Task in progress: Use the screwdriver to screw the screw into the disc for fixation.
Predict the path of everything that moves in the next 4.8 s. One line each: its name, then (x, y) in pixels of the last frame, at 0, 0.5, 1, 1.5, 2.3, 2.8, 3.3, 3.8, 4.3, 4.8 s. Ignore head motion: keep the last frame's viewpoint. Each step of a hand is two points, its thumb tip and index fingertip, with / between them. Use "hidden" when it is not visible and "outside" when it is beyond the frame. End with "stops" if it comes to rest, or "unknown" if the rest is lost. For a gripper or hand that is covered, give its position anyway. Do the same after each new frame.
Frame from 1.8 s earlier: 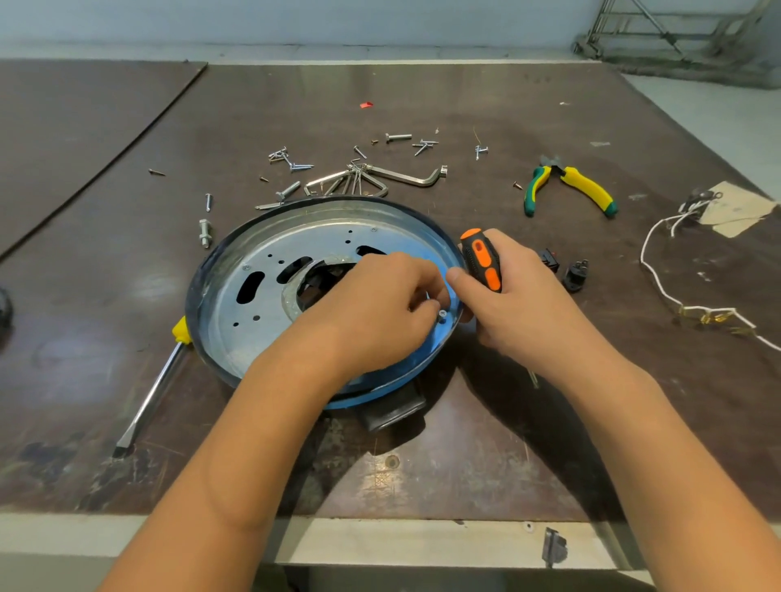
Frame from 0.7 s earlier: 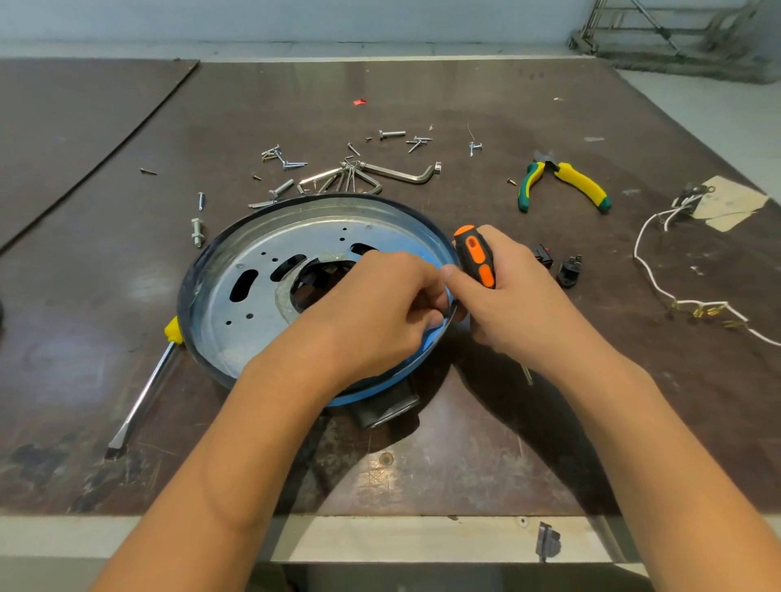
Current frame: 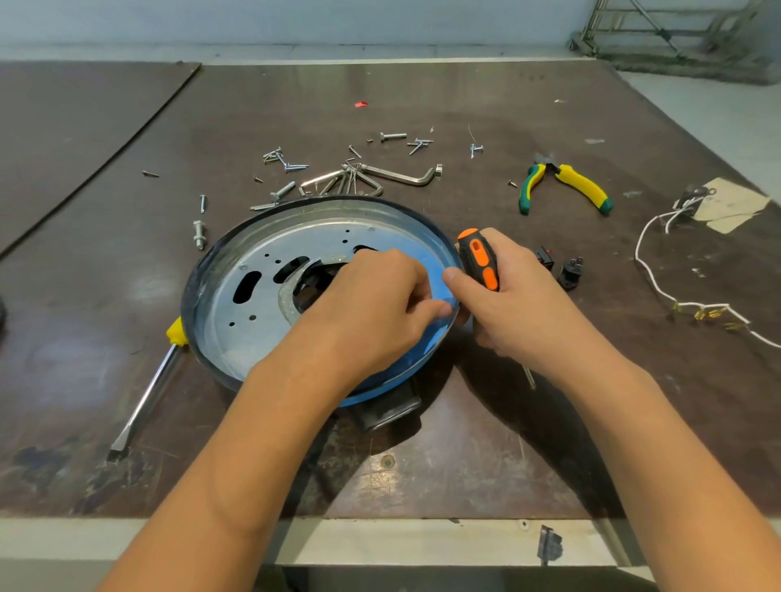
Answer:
black and orange screwdriver: (484, 271) (484, 269) (484, 269) (491, 263) (493, 224) (482, 225) (473, 220) (466, 224) (457, 223) (455, 228)
left hand: (451, 299)/(425, 314) (419, 291)/(441, 287) (432, 308)/(446, 305) (438, 305)/(440, 310) (424, 315)/(447, 303) (422, 318)/(445, 307) (439, 317)/(443, 305) (437, 306)/(440, 307) (449, 289)/(447, 294) (456, 276)/(446, 299)
right hand: (443, 265)/(461, 271) (442, 264)/(458, 270) (443, 264)/(461, 271) (440, 263)/(462, 264) (513, 175)/(492, 175) (497, 181)/(474, 177) (484, 182)/(456, 167) (470, 188)/(448, 173) (495, 150)/(443, 148) (443, 176)/(449, 158)

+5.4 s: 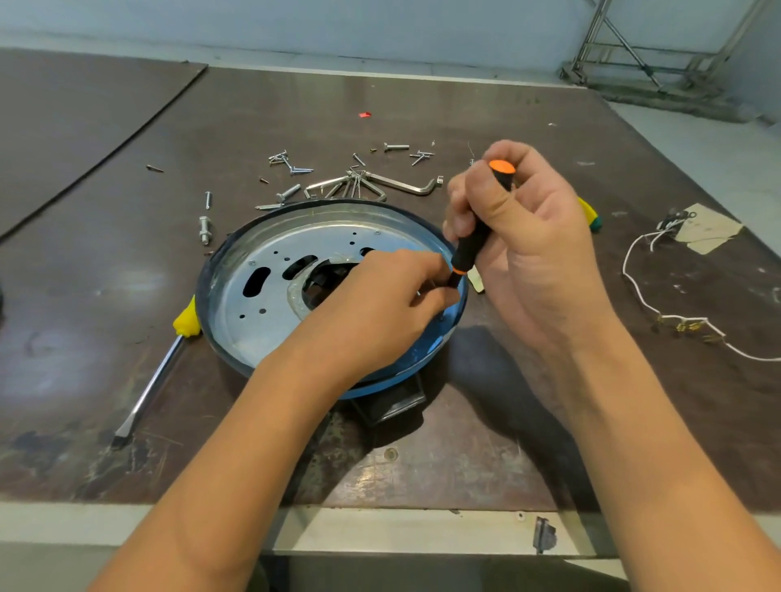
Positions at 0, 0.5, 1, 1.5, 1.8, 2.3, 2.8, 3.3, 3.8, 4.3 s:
black and orange screwdriver: (472, 239) (473, 226) (458, 230) (466, 239) (458, 228) (459, 241) (451, 243) (463, 237) (463, 246) (468, 238)
left hand: (457, 288)/(452, 294) (450, 293)/(453, 295) (462, 279)/(440, 313) (461, 280)/(449, 306) (462, 281)/(448, 306) (462, 288)/(454, 299) (458, 291)/(452, 301) (456, 293)/(453, 305) (456, 297)/(453, 300) (452, 296)/(442, 307)
right hand: (473, 170)/(476, 166) (494, 168)/(461, 162) (463, 180)/(449, 172) (451, 185)/(462, 172) (487, 172)/(444, 171) (460, 180)/(458, 173) (437, 192)/(449, 181) (458, 182)/(459, 174) (446, 193)/(469, 185) (463, 176)/(469, 173)

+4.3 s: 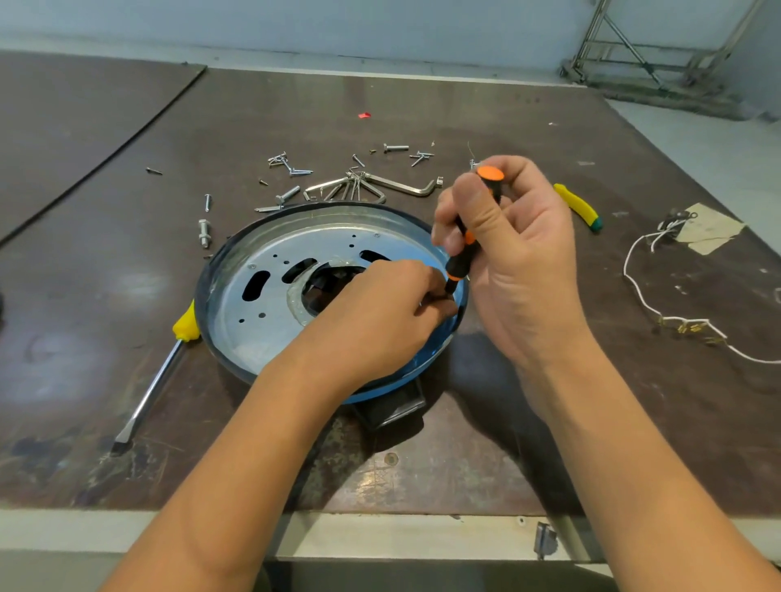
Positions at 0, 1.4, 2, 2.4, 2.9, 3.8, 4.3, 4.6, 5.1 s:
black and orange screwdriver: (467, 242) (463, 239) (457, 235) (462, 233) (465, 249) (499, 232) (511, 288) (487, 300) (494, 307)
blue metal disc with black ring: (331, 302) (331, 302) (331, 302) (331, 302) (331, 302) (331, 302) (331, 302) (333, 299) (314, 269)
left hand: (452, 298)/(442, 310) (457, 298)/(446, 306) (454, 303)/(449, 312) (453, 303)/(452, 314) (424, 313)/(442, 314) (438, 310)/(448, 304) (419, 297)/(427, 278) (439, 311)/(410, 312) (436, 305)/(436, 267)
right hand: (463, 179)/(469, 177) (455, 179)/(468, 178) (489, 168)/(447, 171) (473, 166)/(464, 166) (449, 182)/(463, 186) (500, 164)/(507, 164) (488, 295)/(492, 248) (476, 306)/(471, 268) (461, 268)/(459, 241)

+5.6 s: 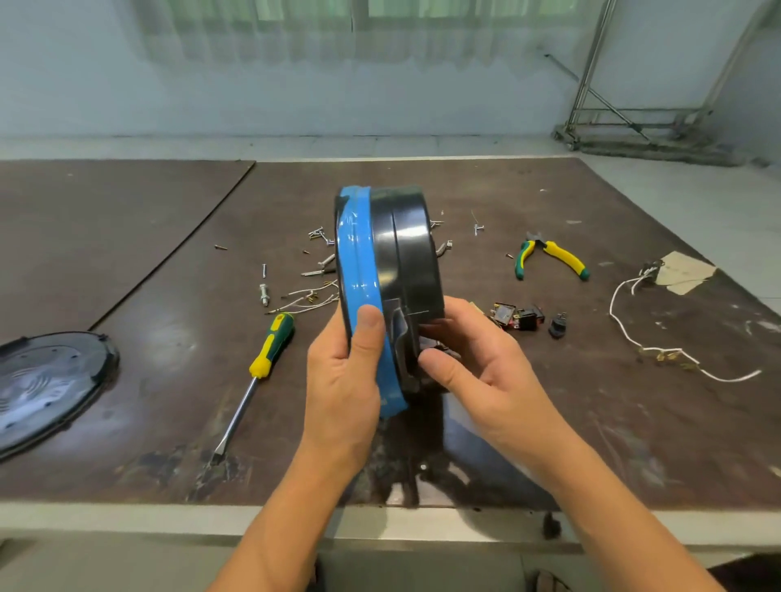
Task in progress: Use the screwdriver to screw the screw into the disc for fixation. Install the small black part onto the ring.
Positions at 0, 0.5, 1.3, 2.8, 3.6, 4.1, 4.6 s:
blue metal disc with black ring: (388, 293) (360, 338) (399, 362) stops
small black power socket: (558, 326) (558, 326) hidden (559, 324) (502, 295) (422, 346) (409, 374)
left hand: (375, 297)/(399, 301) (287, 379)/(284, 282) (329, 340)/(338, 305) (404, 351)/(413, 348) (421, 347)/(423, 321) (409, 353)/(411, 341) (395, 377)/(402, 365)
right hand: (424, 349)/(409, 304) (405, 377)/(367, 348) (502, 321)/(495, 290) (555, 330)/(551, 304) (513, 291)/(488, 284) (430, 352)/(409, 333) (420, 382)/(400, 357)

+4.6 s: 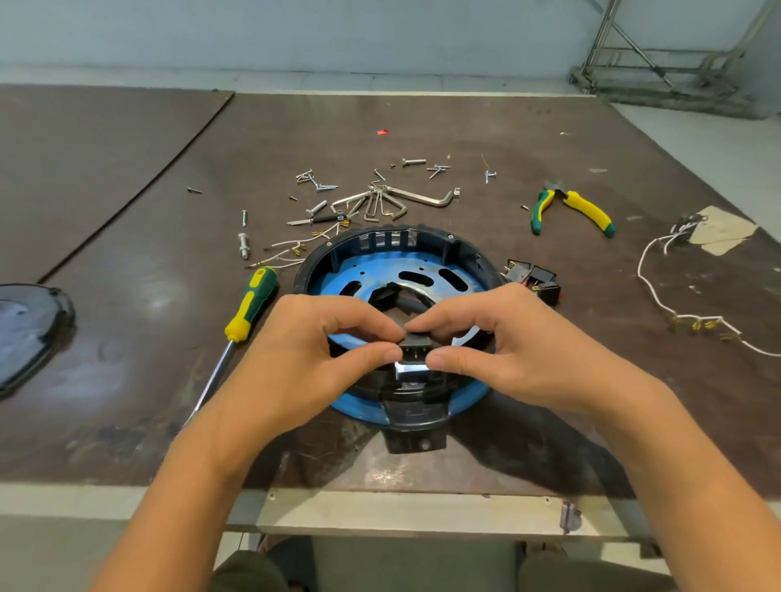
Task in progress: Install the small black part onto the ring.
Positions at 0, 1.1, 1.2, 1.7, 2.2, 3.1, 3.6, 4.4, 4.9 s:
small black power socket: (416, 348) (409, 356) (408, 356) (411, 353) (409, 356) (410, 326) (411, 353) (411, 358) (405, 362)
left hand: (396, 347)/(404, 333) (384, 371)/(401, 346) (385, 369)/(400, 347) (397, 370)/(401, 343) (391, 361)/(397, 355) (429, 350)/(419, 318) (392, 369)/(399, 351) (388, 385)/(395, 346) (401, 383)/(395, 358)
right hand: (426, 354)/(402, 323) (429, 355)/(401, 324) (428, 356)/(401, 326) (427, 366)/(405, 323) (425, 352)/(415, 328) (424, 344)/(408, 297) (421, 354)/(405, 316) (421, 353)/(409, 348) (414, 362)/(408, 350)

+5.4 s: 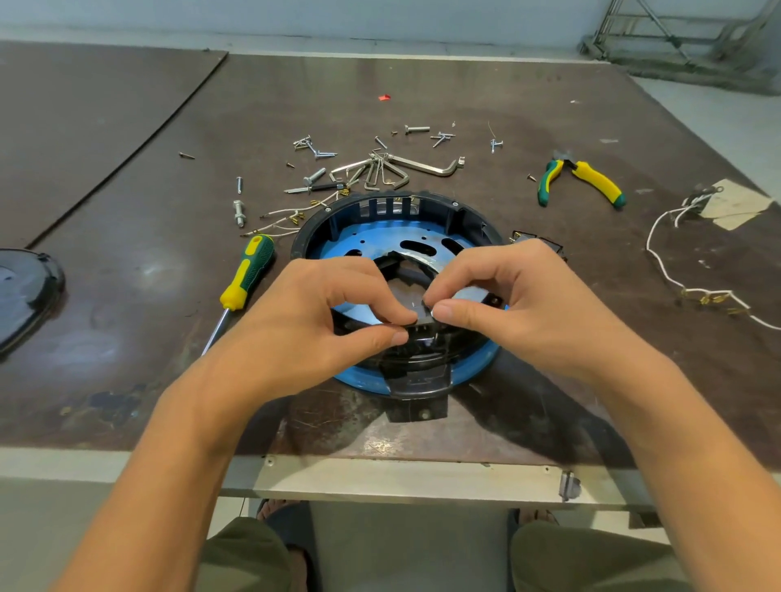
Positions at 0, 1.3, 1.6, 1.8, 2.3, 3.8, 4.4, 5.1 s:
blue metal disc with black ring: (400, 294) (400, 294) (400, 294) (400, 294) (391, 307) (380, 311) (363, 307) (366, 322)
small black power socket: (422, 331) (431, 330) (423, 324) (425, 328) (266, 277) stops
black rectangular switch: (555, 262) (555, 262) (555, 262) (555, 262) (555, 262) (555, 262) (555, 262) (523, 273)
left hand: (405, 337)/(411, 320) (421, 353)/(431, 329) (411, 350)/(427, 337) (413, 343)/(428, 334) (404, 308)/(403, 307) (320, 272)/(310, 209) (497, 304)/(486, 226) (487, 335)/(463, 279)
right hand: (435, 307)/(428, 304) (440, 304)/(412, 276) (428, 318)/(410, 277) (426, 315)/(406, 279) (464, 291)/(471, 216) (458, 365)/(458, 324) (558, 274)/(563, 237) (529, 292)/(523, 263)

